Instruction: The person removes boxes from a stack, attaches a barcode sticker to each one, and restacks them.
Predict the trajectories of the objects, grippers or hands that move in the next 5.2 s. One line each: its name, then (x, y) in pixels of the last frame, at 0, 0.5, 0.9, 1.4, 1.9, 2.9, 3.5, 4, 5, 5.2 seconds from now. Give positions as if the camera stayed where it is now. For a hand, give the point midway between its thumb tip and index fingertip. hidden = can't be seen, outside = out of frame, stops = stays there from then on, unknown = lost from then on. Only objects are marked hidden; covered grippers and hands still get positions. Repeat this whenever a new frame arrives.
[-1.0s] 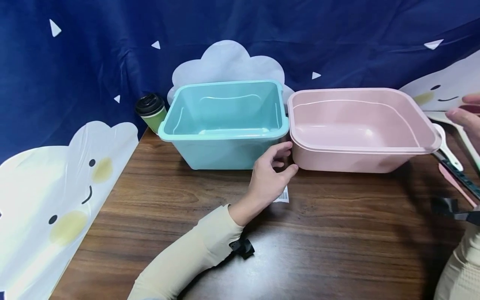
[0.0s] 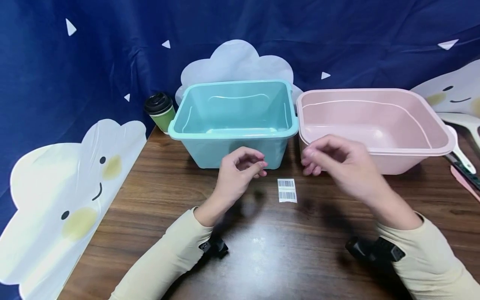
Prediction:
barcode sticker backing sheet: (287, 191) (287, 191) (287, 190) (287, 191) (287, 191) (280, 187) (278, 187) (277, 188) (276, 183) (276, 182)
white barcode sticker: (287, 183) (287, 183) (286, 184) (286, 184) (287, 186) hidden hidden hidden (278, 176) (278, 176)
left hand: (270, 162) (270, 173) (273, 179) (275, 181) (273, 180) stops
right hand: (311, 153) (286, 181) (287, 186) (287, 188) (286, 187) (280, 180) (278, 180) (278, 181) (283, 178) (283, 177)

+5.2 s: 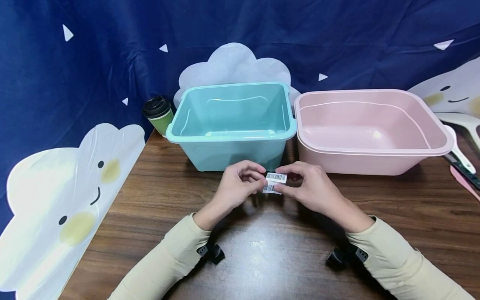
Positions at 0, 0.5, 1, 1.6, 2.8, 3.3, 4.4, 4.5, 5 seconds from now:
barcode sticker backing sheet: (274, 184) (275, 186) (275, 189) (277, 188) (275, 190) (278, 190) (273, 200) (270, 202) (267, 208)
white barcode sticker: (276, 178) (276, 177) (278, 177) (278, 175) (277, 179) (281, 172) (282, 167) (282, 168) (279, 172)
left hand: (270, 178) (272, 178) (273, 179) (275, 181) (273, 180) (276, 182) (274, 187) (274, 189) (273, 175)
right hand: (281, 179) (279, 177) (282, 175) (283, 171) (282, 178) (285, 170) (287, 168) (286, 168) (283, 170)

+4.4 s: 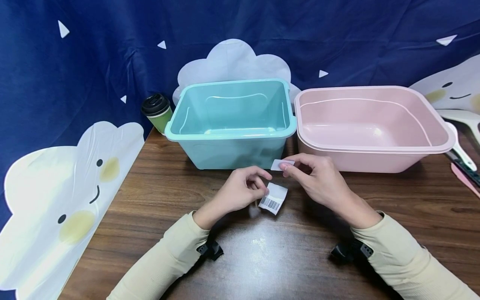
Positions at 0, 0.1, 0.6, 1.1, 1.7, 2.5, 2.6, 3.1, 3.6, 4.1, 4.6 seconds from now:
barcode sticker backing sheet: (273, 198) (270, 200) (267, 206) stops
white barcode sticker: (282, 165) (282, 166) (278, 171) (275, 176) (271, 179) (265, 172) (262, 173) (235, 167) (233, 161) (230, 159) (229, 156)
left hand: (274, 186) (274, 187) (273, 173) (273, 172) (272, 173) (261, 176) (259, 176) (237, 169) (234, 164) (231, 162) (232, 159)
right hand: (287, 166) (286, 166) (283, 169) (280, 174) (279, 176) (279, 176) (278, 177) (265, 181) (247, 175) stops

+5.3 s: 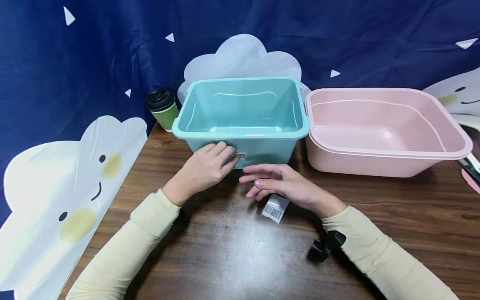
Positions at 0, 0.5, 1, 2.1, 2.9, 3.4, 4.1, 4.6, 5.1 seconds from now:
left hand: (241, 156) (240, 155) (239, 155) (240, 163) (239, 163) (248, 176) (275, 203) (278, 206) (281, 205)

